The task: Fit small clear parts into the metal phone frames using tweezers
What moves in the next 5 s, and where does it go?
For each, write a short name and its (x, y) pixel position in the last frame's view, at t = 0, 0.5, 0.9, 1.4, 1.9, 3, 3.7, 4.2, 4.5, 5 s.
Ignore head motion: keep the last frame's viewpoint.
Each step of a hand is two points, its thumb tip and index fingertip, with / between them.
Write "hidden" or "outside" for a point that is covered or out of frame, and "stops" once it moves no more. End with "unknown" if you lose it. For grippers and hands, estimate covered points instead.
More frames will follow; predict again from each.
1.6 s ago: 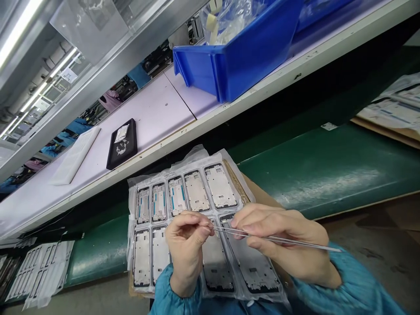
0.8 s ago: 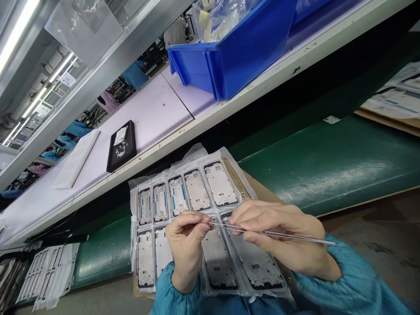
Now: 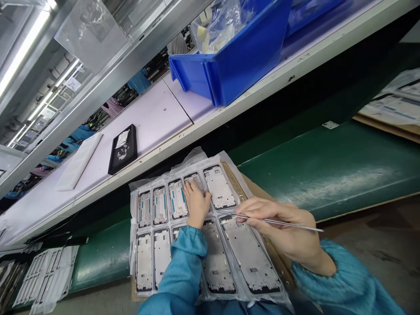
metal tweezers: (270, 221) (267, 224) (261, 211) (204, 164) (200, 170) (203, 168) (254, 196) (269, 210) (271, 213) (270, 219)
metal phone frame: (194, 187) (195, 189) (185, 193) (194, 192) stops
left hand: (205, 192)/(192, 179) (205, 193)/(193, 179) (181, 185)/(176, 175) (185, 185)/(185, 178) (187, 186)/(187, 178) (191, 187)/(190, 177) (118, 161)/(124, 158) unknown
right hand: (246, 220)/(246, 219) (240, 224)/(240, 224) (237, 208)/(238, 209) (192, 170)/(197, 173) (192, 174)/(195, 177) (192, 172)/(197, 175) (235, 197)/(235, 194) (245, 209)/(244, 206) (249, 212)/(248, 209) (243, 220)/(242, 215)

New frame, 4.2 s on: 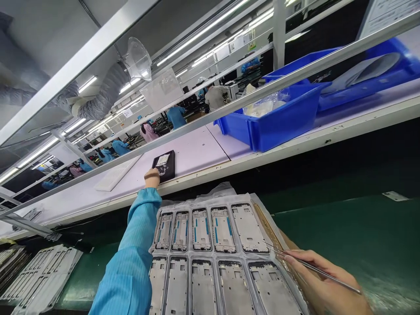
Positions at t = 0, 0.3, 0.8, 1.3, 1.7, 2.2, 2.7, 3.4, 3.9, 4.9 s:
metal tweezers: (314, 269) (317, 273) (315, 266) (320, 290) (324, 287) (328, 291) (330, 290) (344, 280) (350, 294) (262, 200)
right hand: (283, 259)/(282, 256) (288, 263)/(286, 262) (284, 259)/(281, 255) (282, 274)/(281, 272) (285, 270)/(285, 268) (289, 276)/(290, 274) (290, 275)/(294, 274) (308, 266)/(308, 271) (310, 274)/(314, 280) (247, 202)/(252, 207)

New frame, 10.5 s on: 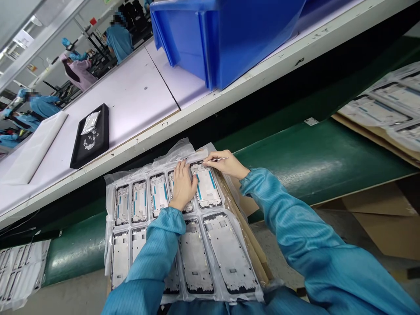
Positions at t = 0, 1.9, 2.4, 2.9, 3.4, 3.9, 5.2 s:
metal tweezers: (213, 160) hidden hidden outside outside outside (150, 252)
metal phone frame: hidden (125, 258) (125, 258) (125, 258) (125, 258) (125, 258) (111, 251)
left hand: (193, 176)/(191, 165) (83, 149)/(91, 144) (93, 133)/(88, 128) (53, 150)/(60, 151) outside/(54, 311) outside (119, 260)/(117, 239)

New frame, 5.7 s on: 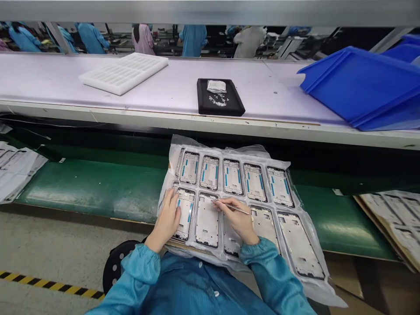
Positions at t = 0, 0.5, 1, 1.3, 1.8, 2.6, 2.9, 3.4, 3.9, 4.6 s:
metal tweezers: (231, 207) (226, 202) (235, 204) (227, 199) (216, 205) (214, 203) (216, 203) stops
metal phone frame: (207, 220) (207, 220) (207, 220) (214, 222) (226, 226) stops
left hand: (176, 206)/(180, 193) (189, 211)/(195, 206) (208, 220)/(202, 208) (209, 221)/(209, 211) (230, 235)/(226, 229) (231, 235)/(225, 227) (228, 234)/(226, 221) (227, 234)/(224, 222) (229, 235)/(221, 222) (228, 235)/(220, 225)
right hand: (216, 203)/(216, 204) (216, 200)/(219, 202) (220, 200)/(224, 201) (222, 200)/(224, 201) (214, 205)/(213, 207) (209, 203)/(209, 208) (211, 202)/(211, 206) (213, 202)/(211, 204) stops

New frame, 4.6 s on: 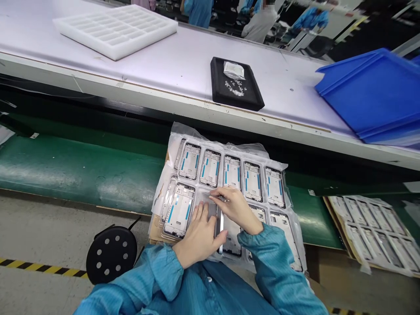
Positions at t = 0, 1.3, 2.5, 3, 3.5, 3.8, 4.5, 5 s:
metal tweezers: (217, 198) (216, 196) (230, 202) (229, 215) (224, 220) (224, 218) (233, 230) (238, 259)
metal phone frame: (221, 225) (220, 224) (205, 219) stops
left hand: (225, 232)/(216, 221) (223, 231)/(215, 218) (196, 207)/(201, 201) (185, 210)/(188, 210) (184, 215)/(186, 215) (183, 215)/(184, 216) (183, 225)/(175, 224) (187, 238)/(181, 236)
right hand: (210, 196)/(210, 199) (210, 195)/(209, 198) (218, 205)/(224, 205) (214, 217)/(223, 216) (209, 223)/(219, 223) (210, 221)/(220, 221) (217, 230)/(227, 231) (219, 251)/(221, 257)

